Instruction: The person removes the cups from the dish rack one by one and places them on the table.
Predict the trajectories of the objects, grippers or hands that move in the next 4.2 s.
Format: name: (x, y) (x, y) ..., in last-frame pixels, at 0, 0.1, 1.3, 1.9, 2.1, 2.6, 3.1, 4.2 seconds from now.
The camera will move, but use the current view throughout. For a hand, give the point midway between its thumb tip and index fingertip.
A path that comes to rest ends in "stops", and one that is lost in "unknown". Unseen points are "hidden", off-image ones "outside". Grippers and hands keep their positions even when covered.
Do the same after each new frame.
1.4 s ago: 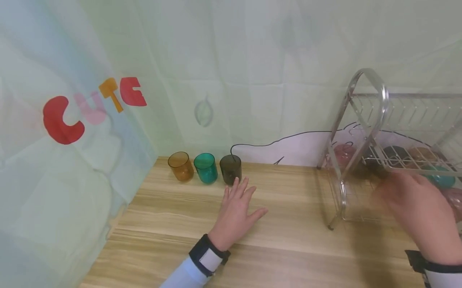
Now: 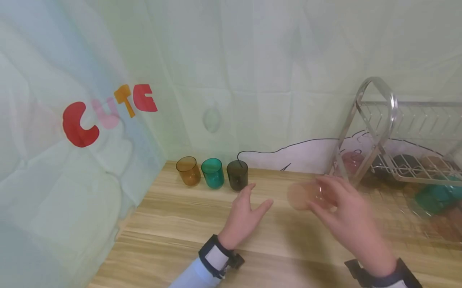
pink translucent cup: (309, 195) (306, 194) (284, 191) (284, 191) (282, 191) (271, 182) (268, 178) (265, 177)
left hand: (254, 189) (253, 188) (264, 187) (263, 183) (263, 182) (259, 176) (258, 174) (256, 174)
right hand: (302, 190) (299, 189) (277, 194) (277, 199) (279, 200) (285, 197) (283, 195) (279, 195)

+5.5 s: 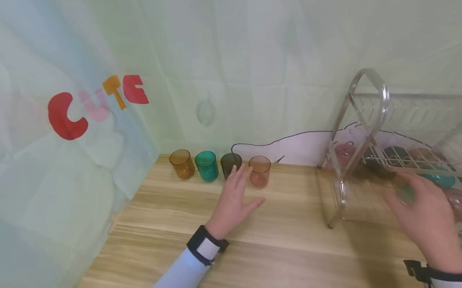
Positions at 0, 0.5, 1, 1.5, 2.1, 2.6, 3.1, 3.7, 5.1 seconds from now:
pink translucent cup: (455, 202) (444, 207) (438, 209) (435, 210) (428, 214) (413, 209) (400, 208) (358, 204) (282, 183)
left hand: (248, 182) (252, 189) (252, 191) (250, 192) (248, 192) (249, 191) (250, 189) (250, 187) (260, 178)
right hand: (377, 179) (422, 181) (423, 182) (430, 188) (421, 197) (412, 193) unknown

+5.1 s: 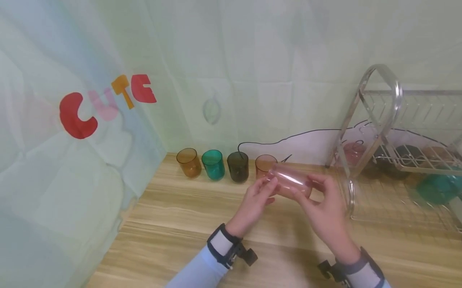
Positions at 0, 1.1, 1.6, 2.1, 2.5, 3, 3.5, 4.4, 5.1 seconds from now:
pink translucent cup: (290, 182) (288, 178) (292, 172) (295, 172) stops
left hand: (267, 177) (273, 169) (282, 167) (286, 168) (288, 167) (288, 167) (286, 166) (261, 174) (234, 179)
right hand: (291, 182) (294, 182) (300, 180) (300, 181) (301, 181) (301, 182) (300, 182) (347, 181) (422, 171)

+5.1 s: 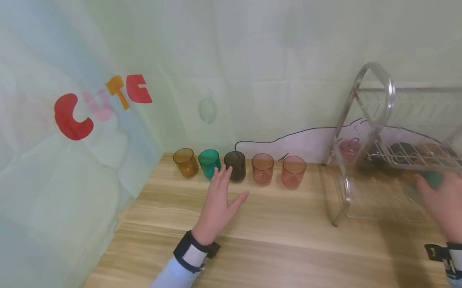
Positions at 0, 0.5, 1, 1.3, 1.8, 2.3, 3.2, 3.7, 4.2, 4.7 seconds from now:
teal translucent cup: (427, 182) (423, 186) (424, 185) (425, 184) (425, 189) (398, 194) (336, 202) (295, 192) (282, 187) (275, 189)
left hand: (230, 179) (229, 186) (231, 188) (232, 189) (232, 190) (234, 190) (235, 185) (244, 182) (255, 183) (253, 180)
right hand: (416, 168) (430, 166) unknown

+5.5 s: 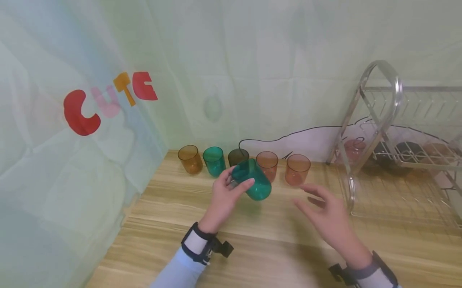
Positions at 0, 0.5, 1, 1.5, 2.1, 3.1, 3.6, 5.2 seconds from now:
teal translucent cup: (252, 180) (211, 174) (188, 175) (181, 180) stops
left hand: (238, 172) (202, 168) (178, 169) (171, 174) (171, 175) (222, 172) (248, 184) (258, 195)
right hand: (288, 192) (341, 181) (369, 179) (369, 181) (370, 181) (362, 164) (353, 153) unknown

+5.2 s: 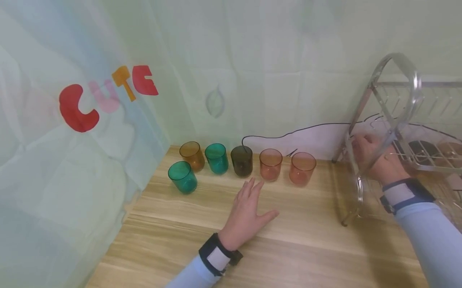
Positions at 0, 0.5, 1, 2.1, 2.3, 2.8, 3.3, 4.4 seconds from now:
pink translucent cup: hidden (364, 155) (375, 172) (378, 212) (353, 209) (322, 198) (309, 182) (288, 186)

